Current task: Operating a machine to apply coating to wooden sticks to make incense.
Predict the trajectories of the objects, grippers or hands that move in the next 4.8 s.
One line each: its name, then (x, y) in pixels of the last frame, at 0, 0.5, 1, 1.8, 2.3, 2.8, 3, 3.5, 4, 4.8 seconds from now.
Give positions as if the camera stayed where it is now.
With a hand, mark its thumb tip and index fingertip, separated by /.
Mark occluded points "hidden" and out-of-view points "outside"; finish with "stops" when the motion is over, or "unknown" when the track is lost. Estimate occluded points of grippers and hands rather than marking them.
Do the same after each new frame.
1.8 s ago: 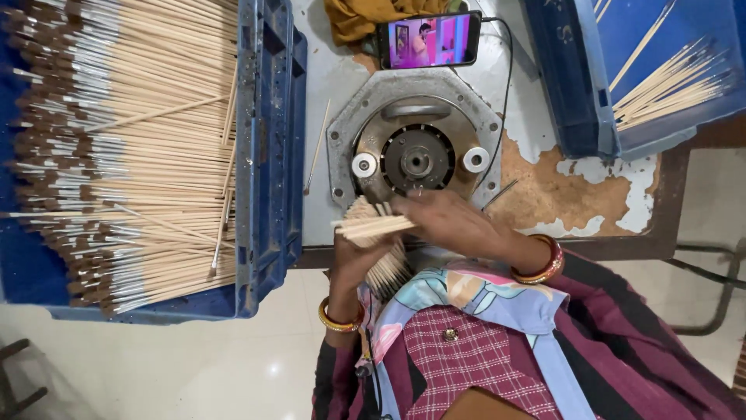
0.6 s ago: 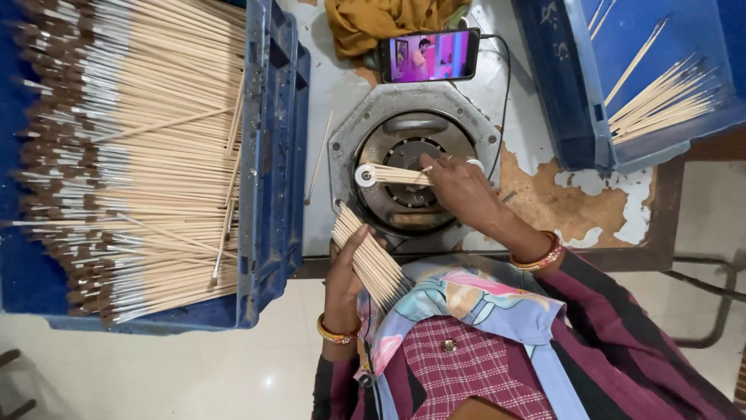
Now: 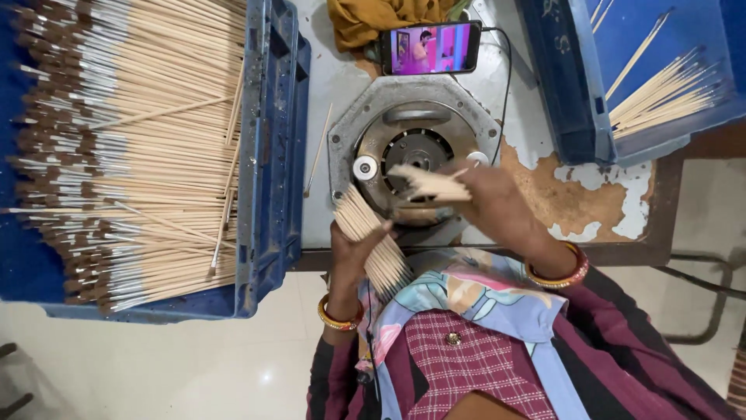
thick bundle of wooden brush sticks: (372, 241) (373, 250) (371, 253) (370, 254) (378, 245) (367, 259) (370, 255) (371, 251) (375, 243) (378, 241)
small bunch of wooden brush sticks: (437, 186) (412, 183) (414, 173) (413, 174) (394, 232) (410, 173) (394, 215) (412, 170) (414, 208) (411, 217)
left hand: (388, 226)/(380, 215) (382, 241)/(376, 230) (368, 233)/(364, 220) (368, 230)/(366, 223) (401, 240)/(393, 219) (375, 247)/(367, 234) (386, 248)/(379, 228) (369, 236)/(363, 223) (392, 238)/(388, 224) (398, 236)/(393, 221)
right hand: (450, 200)/(438, 175) (428, 190)/(408, 165) (432, 174)/(427, 158) (440, 174)/(425, 155) (420, 232)/(406, 217) (433, 175)/(416, 157) (406, 222)/(391, 202) (437, 171)/(425, 156) (432, 219)/(420, 201) (428, 221)/(413, 207)

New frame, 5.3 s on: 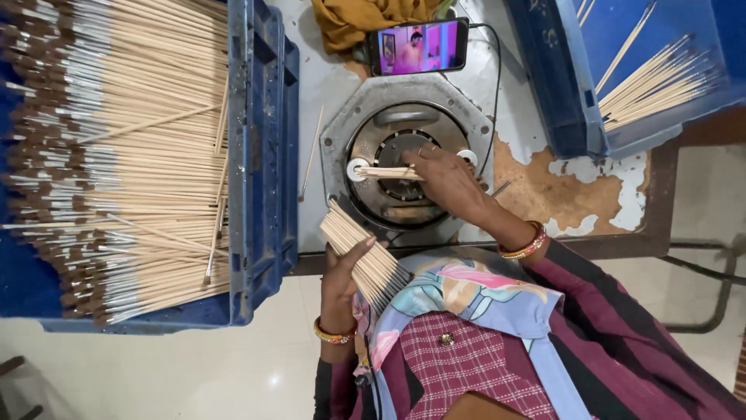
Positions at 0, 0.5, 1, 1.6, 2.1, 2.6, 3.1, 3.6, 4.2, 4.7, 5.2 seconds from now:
thick bundle of wooden brush sticks: (365, 254) (369, 245) (368, 258) (363, 254) (350, 240) (370, 237) (368, 243) (372, 243) (377, 247) (380, 253) (386, 254)
small bunch of wooden brush sticks: (404, 173) (419, 170) (390, 218) (414, 173) (401, 200) (422, 159) (411, 168) (414, 175) (423, 184) (422, 186) (417, 187)
left hand: (369, 242)/(363, 230) (380, 231)/(374, 224) (383, 243)/(372, 222) (371, 243)/(364, 230) (383, 222)/(374, 203) (378, 230)/(373, 218) (373, 223)/(366, 214) (387, 235)/(379, 220) (396, 239)/(382, 227) (400, 246)/(386, 231) (403, 247)/(389, 217)
right hand: (422, 176)/(408, 159) (435, 172)/(422, 153) (400, 220)/(384, 202) (429, 172)/(416, 157) (426, 211)/(419, 186) (428, 174)/(419, 145) (425, 165)/(413, 148) (403, 195)/(409, 195) (404, 194)/(397, 183) (399, 201)/(399, 193) (395, 201)/(397, 192)

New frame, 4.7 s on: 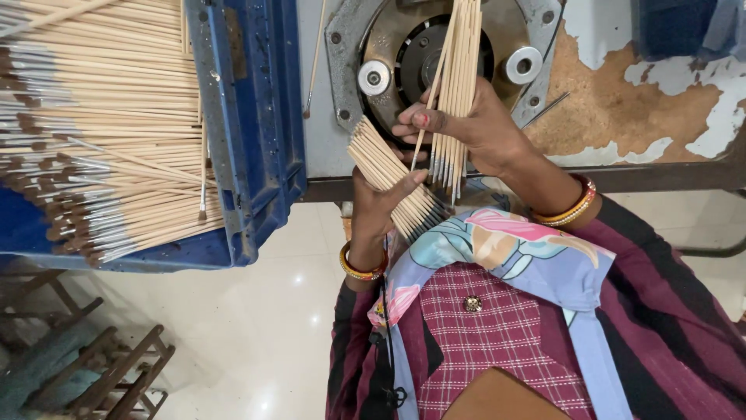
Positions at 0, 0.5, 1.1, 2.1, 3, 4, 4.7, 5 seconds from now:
thick bundle of wooden brush sticks: (395, 181) (402, 183) (380, 195) (372, 169) (369, 166) (379, 170) (377, 170) (372, 173)
small bunch of wooden brush sticks: (455, 96) (447, 97) (586, 12) outside hidden hidden hidden hidden
small bunch of wooden brush sticks: hidden hidden hidden hidden (478, 61) (443, 92) (435, 57) (431, 61)
single wooden brush stick: hidden hidden (448, 131) (304, 80) stops
left hand: (420, 174)/(403, 155) (424, 175)/(407, 136) (400, 199)/(391, 174) (376, 155)/(371, 146) (387, 151)/(382, 141) (398, 168)/(386, 141) (390, 157)/(384, 149) (382, 163)/(379, 152)
right hand: (422, 116)/(422, 105) (416, 116)/(419, 104) outside outside (491, 48)/(481, 54) (436, 125)/(435, 108) (448, 74)/(443, 55) (442, 74)/(435, 61)

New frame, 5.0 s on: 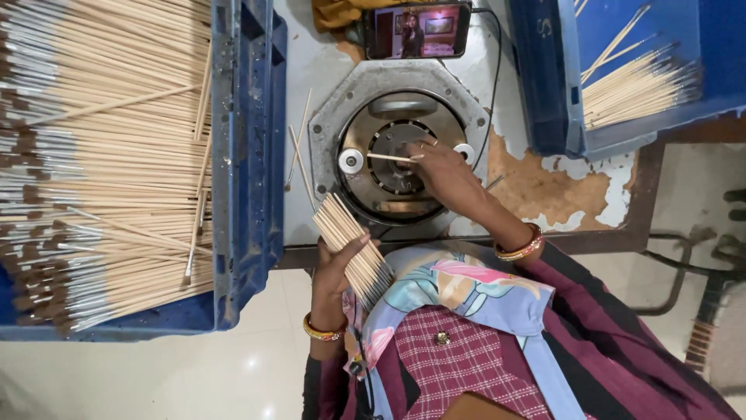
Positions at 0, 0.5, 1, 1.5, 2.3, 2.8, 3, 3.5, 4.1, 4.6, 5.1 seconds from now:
small bunch of wooden brush sticks: (406, 160) (407, 160) (383, 226) (404, 165) (404, 164) (424, 205) (408, 164) (377, 234) (402, 167) (403, 163) (380, 233)
left hand: (363, 240)/(360, 229) (357, 224)/(354, 217) (375, 249)/(366, 226) (353, 233)/(349, 222) (357, 230)/(351, 222) (382, 241)/(378, 227) (345, 223)/(349, 218) (382, 248)/(379, 228) (360, 234)/(359, 225) (350, 225)/(353, 218) (384, 246)/(377, 228)
right hand: (414, 169)/(409, 160) (426, 160)/(420, 149) (398, 216)/(391, 207) (422, 170)/(412, 152) (427, 167)/(416, 152) (439, 210)/(427, 199) (428, 165)/(419, 151) (410, 226)/(395, 217) (416, 174)/(401, 159) (424, 162)/(413, 148) (399, 235)/(389, 222)

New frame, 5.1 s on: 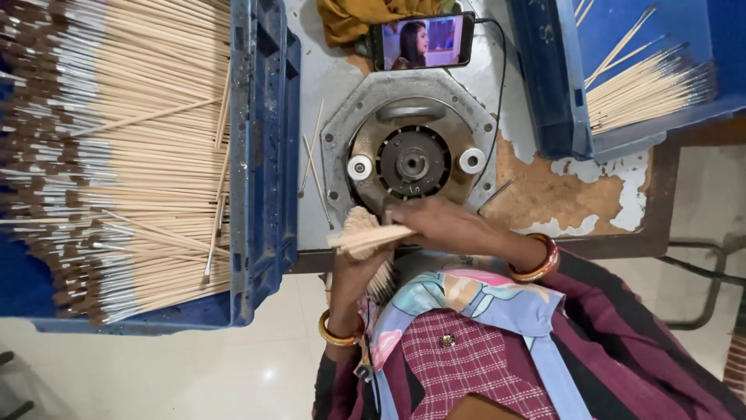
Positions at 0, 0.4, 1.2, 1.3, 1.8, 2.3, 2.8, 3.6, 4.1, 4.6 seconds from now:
small bunch of wooden brush sticks: (385, 236) (412, 172) (409, 172) (409, 173) (434, 184) (404, 182) (407, 176) (397, 238) (405, 174) (432, 196)
left hand: (391, 249)/(383, 231) (359, 233)/(357, 226) (370, 235)/(364, 226) (369, 239)/(364, 230) (377, 230)/(372, 222) (376, 245)/(369, 232) (362, 232)/(362, 224) (397, 257)/(395, 239) (363, 241)/(358, 233) (377, 230)/(373, 225)
right hand: (404, 237)/(394, 224) (435, 172)/(423, 153) (433, 169)/(421, 153) (430, 174)/(418, 158) (444, 199)/(438, 180) (423, 187)/(404, 169) (435, 173)/(419, 151) (430, 233)/(419, 227) (431, 172)/(415, 155) (444, 197)/(433, 180)

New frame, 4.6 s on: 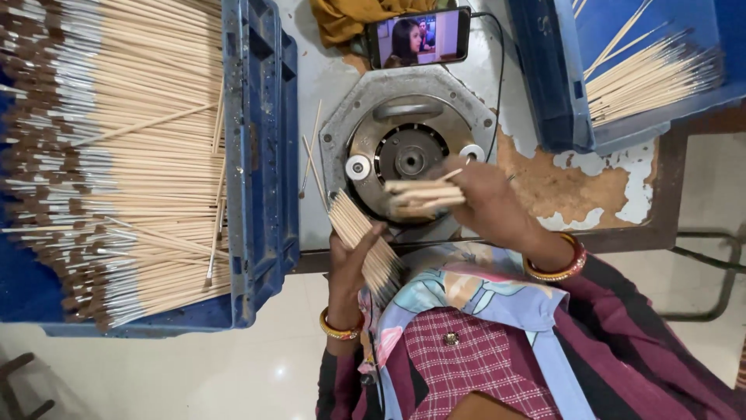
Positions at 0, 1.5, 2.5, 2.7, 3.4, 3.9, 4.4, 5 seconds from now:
small bunch of wooden brush sticks: (432, 195) (390, 229) (418, 174) (408, 172) (416, 173) (385, 222) (409, 173) (419, 166)
left hand: (379, 230)/(376, 225) (393, 244)/(387, 228) (377, 227)/(374, 219) (372, 237)/(372, 230) (371, 232)/(372, 223) (389, 239)/(379, 221) (370, 235)/(366, 224) (375, 223)/(374, 215)
right hand: (444, 196)/(432, 179) (412, 237)/(403, 218) (442, 179)/(431, 150) (431, 170)/(421, 156) (438, 171)/(423, 153) (398, 230)/(389, 211) (429, 176)/(417, 155) (446, 173)/(428, 144)

